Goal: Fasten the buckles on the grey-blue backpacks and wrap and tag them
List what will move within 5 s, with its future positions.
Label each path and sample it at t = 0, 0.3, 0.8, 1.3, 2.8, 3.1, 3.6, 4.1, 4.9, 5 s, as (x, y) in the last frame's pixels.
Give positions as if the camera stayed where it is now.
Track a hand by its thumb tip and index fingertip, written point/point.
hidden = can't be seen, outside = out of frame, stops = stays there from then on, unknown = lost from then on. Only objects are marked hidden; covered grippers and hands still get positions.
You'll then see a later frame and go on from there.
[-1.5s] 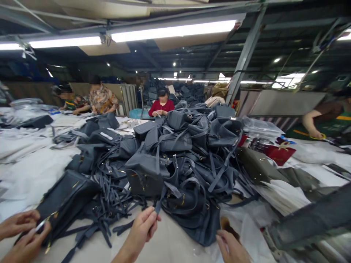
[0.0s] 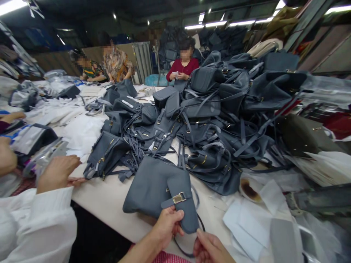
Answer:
grey-blue backpack with gold buckle: (162, 191) (173, 202) (193, 206) (192, 205) (187, 212) stops
left hand: (187, 210)/(188, 210) (206, 223)/(207, 222) (192, 218)/(191, 224) (209, 233)/(196, 220) (203, 241)/(192, 219) (198, 235)/(191, 218) (202, 232)/(192, 220) (195, 234)/(191, 225) (197, 231)/(191, 224) (194, 231)/(190, 225)
right hand: (196, 227)/(192, 245) (210, 219)/(200, 215) (228, 213)/(223, 206) (225, 216)/(220, 205) (216, 226)/(210, 214) (216, 227)/(209, 216) (217, 229)/(209, 217) (216, 230)/(210, 218) stops

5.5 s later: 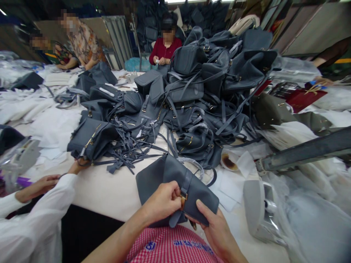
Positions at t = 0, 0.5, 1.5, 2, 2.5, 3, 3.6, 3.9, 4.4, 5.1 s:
left hand: (177, 202)/(179, 201) (176, 205)/(177, 208) (180, 215)/(173, 211) (181, 212)/(174, 208) (174, 206)/(176, 210) (176, 210)/(176, 213) (173, 209)/(176, 211) (173, 210)/(177, 210) (170, 207)/(174, 207) (162, 199)/(163, 205)
right hand: (197, 199)/(196, 195) (195, 201)/(195, 194) (194, 206)/(193, 196) (196, 205)/(190, 200) (195, 207)/(191, 204) (196, 205)/(193, 195) (192, 209)/(192, 203) (193, 207)/(193, 198) (191, 206)/(191, 197) (192, 205)/(193, 194)

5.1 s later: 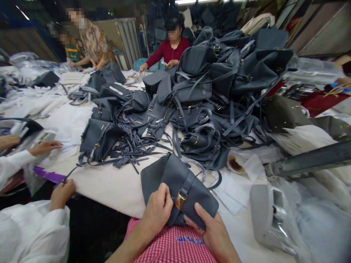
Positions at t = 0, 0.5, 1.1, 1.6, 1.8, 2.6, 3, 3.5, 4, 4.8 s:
grey-blue backpack with gold buckle: (177, 190) (176, 190) (176, 190) (177, 191) (177, 190) (177, 189) (178, 189) (177, 190) (178, 191) (193, 181)
left hand: (167, 194)/(168, 200) (179, 203)/(175, 202) (178, 202)/(177, 204) (174, 196)/(178, 203) (167, 188)/(170, 195) (177, 203)/(178, 212) (175, 209)/(178, 214) (177, 207)/(176, 215) (140, 210)/(136, 219) (161, 201)/(175, 185)

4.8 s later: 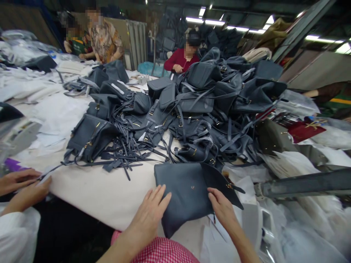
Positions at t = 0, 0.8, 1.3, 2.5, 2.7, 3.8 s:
grey-blue backpack with gold buckle: (189, 195) (191, 190) (192, 191) (191, 188) (190, 193) (181, 191)
left hand: (154, 215)/(171, 198) (188, 187)/(194, 180) (193, 186)/(194, 190) (196, 213)/(204, 220) (227, 234)/(229, 229) (211, 227)/(214, 232)
right hand: (209, 192)/(206, 189) (199, 179)/(195, 177) (200, 175)/(194, 178) (207, 172)/(198, 172) (211, 169)/(199, 174) (218, 232)/(217, 235)

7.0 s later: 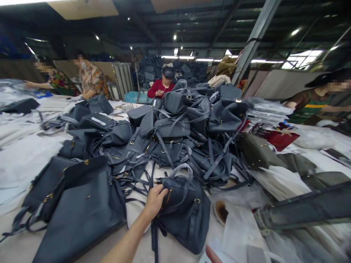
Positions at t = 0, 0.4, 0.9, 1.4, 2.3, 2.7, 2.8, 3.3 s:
grey-blue backpack with gold buckle: (184, 210) (152, 242) (148, 262) outside outside outside outside outside
left hand: (167, 188)/(168, 194) (138, 254)/(148, 242) outside outside outside outside outside outside

